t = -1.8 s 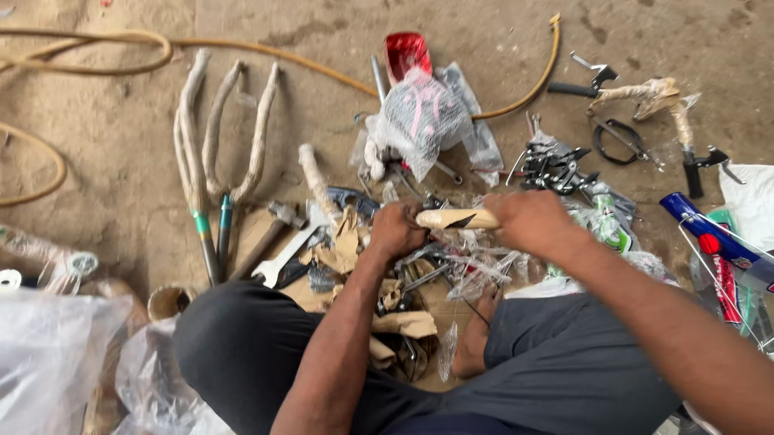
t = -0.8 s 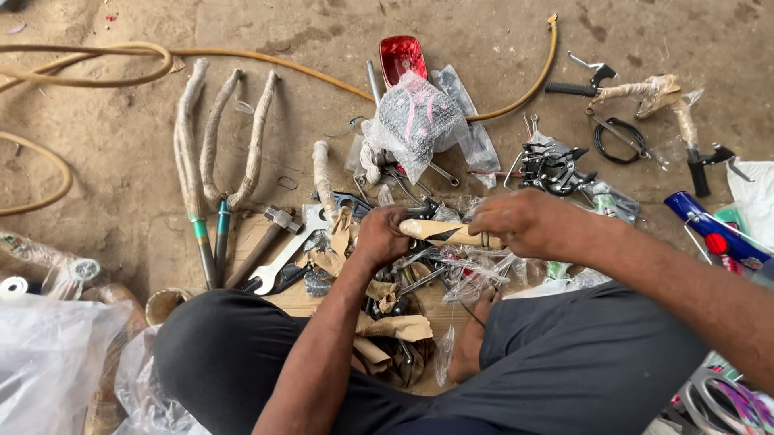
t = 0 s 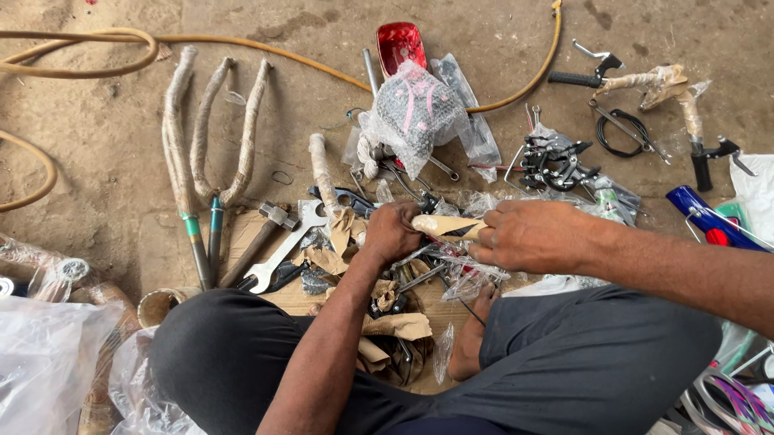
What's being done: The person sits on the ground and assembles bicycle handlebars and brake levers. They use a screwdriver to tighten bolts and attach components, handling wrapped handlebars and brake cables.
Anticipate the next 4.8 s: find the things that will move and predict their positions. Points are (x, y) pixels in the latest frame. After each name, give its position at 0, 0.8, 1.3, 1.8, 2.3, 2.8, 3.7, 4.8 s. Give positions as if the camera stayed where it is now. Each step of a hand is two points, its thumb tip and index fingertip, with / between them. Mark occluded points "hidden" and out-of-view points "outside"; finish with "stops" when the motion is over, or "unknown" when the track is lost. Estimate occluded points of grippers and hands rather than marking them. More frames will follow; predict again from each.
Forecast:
brown paper wrapping strip: (447, 226) (461, 224) (454, 219) (468, 220) (450, 220) (447, 226) (430, 221) (445, 239)
thin metal cutting blade: (453, 239) hidden hidden (532, 204) hidden hidden (424, 207) (496, 234)
left hand: (431, 225)/(418, 220) (440, 227)/(423, 219) (430, 223)/(420, 217) (434, 232)/(419, 218) (427, 222)/(420, 217) (437, 233)/(415, 226) (408, 225)/(405, 218) (404, 234)/(396, 230)
right hand: (509, 252)/(477, 245) (531, 237)/(493, 231) (519, 234)/(504, 228) (556, 216)/(549, 199) (514, 230)/(489, 222) (506, 248)/(496, 240) (459, 242)/(458, 200) (509, 244)/(494, 230)

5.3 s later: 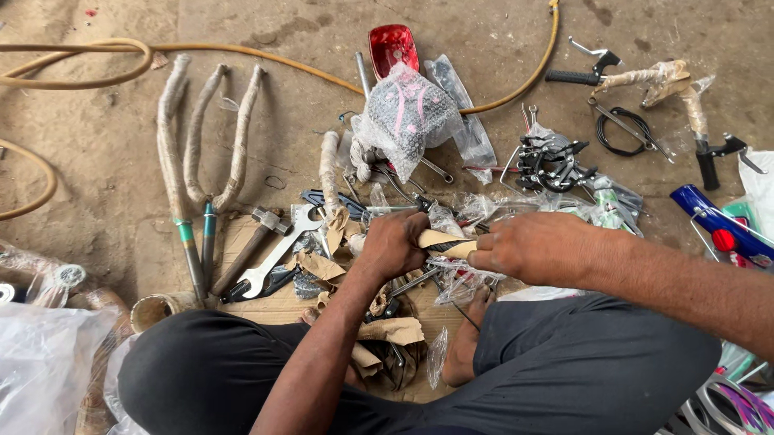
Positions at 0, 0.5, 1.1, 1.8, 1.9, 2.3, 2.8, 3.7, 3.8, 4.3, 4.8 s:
wrapped chrome handlebar with stem: (348, 234) (350, 234) (346, 234) (347, 231) (346, 230) (348, 229) (348, 233) (359, 231) (359, 231) (349, 235) (327, 203)
black rubber handlebar grip: hidden hidden (461, 250) (470, 243) (471, 243) (474, 252) (477, 262) (500, 226) (503, 230) (493, 237) (470, 255)
brown paper wrapping strip: (450, 244) (447, 244) (457, 251) (433, 214) (421, 210) (418, 233) (414, 268) (409, 305) stops
thin metal cutting blade: (463, 249) (446, 259) hidden hidden hidden hidden hidden hidden hidden hidden hidden
left hand: (422, 240)/(419, 232) (430, 244)/(424, 234) (421, 236)/(403, 232) (426, 236)/(410, 207) (426, 235)/(408, 202) (419, 239)/(411, 220) (422, 247)/(411, 222) (434, 220)/(429, 215) (434, 221)/(429, 217) (427, 227)/(421, 222) (411, 239)/(401, 199)
right hand: (505, 264)/(474, 258) (494, 269)/(470, 263) (579, 208)/(568, 195) (424, 200)/(434, 199) (405, 193)/(413, 189) (394, 229)/(397, 222) (424, 318)/(428, 319) (498, 250)/(499, 238) (503, 240)/(497, 227) (486, 254)/(489, 236) (460, 297)/(446, 267)

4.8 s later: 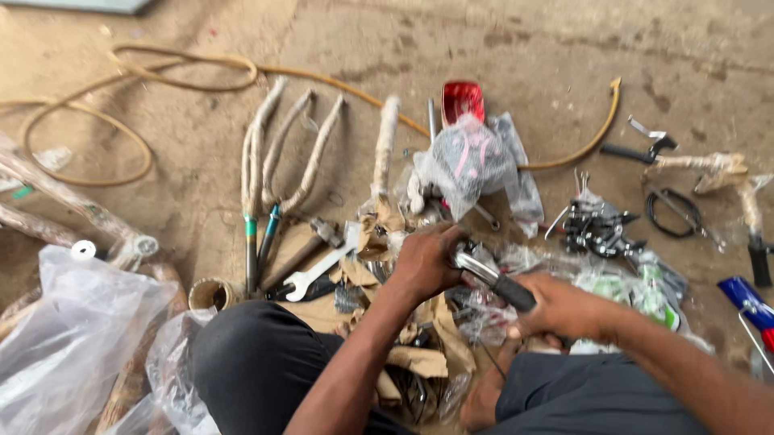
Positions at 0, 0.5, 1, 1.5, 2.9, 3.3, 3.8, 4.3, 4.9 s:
wrapped chrome handlebar with stem: (392, 225) (409, 43) (353, 67) (379, 74) (349, 45) (454, 171) (411, 212) (410, 194) (390, 174)
black rubber handlebar grip: (520, 297) (437, 230) (400, 212) (439, 236) (457, 290) stops
clear plastic wrapping piece: hidden hidden hidden hidden hidden (539, 224) (486, 268) (463, 285) (436, 190)
left hand: (462, 272)/(460, 233) (420, 104)/(421, 125) (367, 91)/(368, 103) (401, 102)/(402, 111) (372, 106)/(374, 105) (418, 229)/(408, 212) (355, 185)/(361, 184) (428, 246)/(446, 204) (424, 171)/(417, 156)
right hand: (505, 335)/(492, 306) (411, 248)/(435, 220) (402, 223)/(381, 224) (422, 255)/(437, 232) (515, 241)/(551, 202) (553, 238)/(560, 200) (484, 305)/(492, 283) (430, 263)/(433, 251) (429, 246)/(440, 228)

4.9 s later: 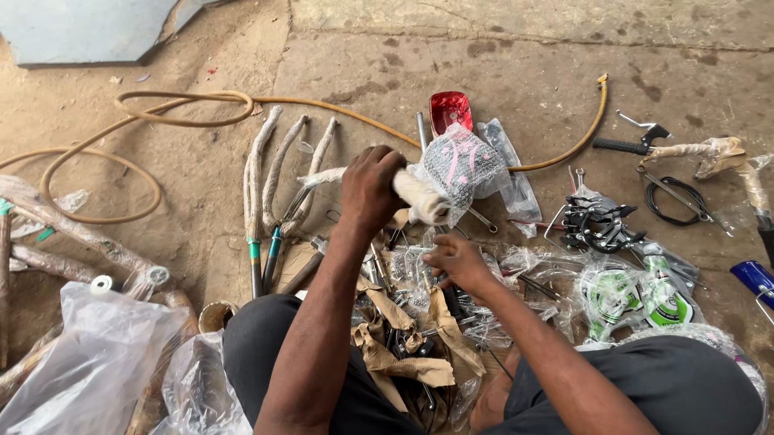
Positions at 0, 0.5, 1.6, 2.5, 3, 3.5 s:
wrapped chrome handlebar with stem: (377, 187) (374, 190) (398, 228) (400, 222) (401, 225) (398, 228)
clear plastic wrapping piece: (423, 199) (460, 197) (500, 236) (509, 219) (487, 199) (477, 271)
left hand: (410, 182)/(401, 168) (419, 188)/(420, 176) (463, 232)/(467, 225) (457, 231)/(463, 232) (460, 231)/(464, 235) (457, 237)/(461, 242)
right hand: (424, 254)/(435, 236) (387, 310)/(386, 297) (517, 249)/(520, 244) (525, 241)/(516, 228) (509, 227)/(500, 209) (452, 277)/(461, 279)

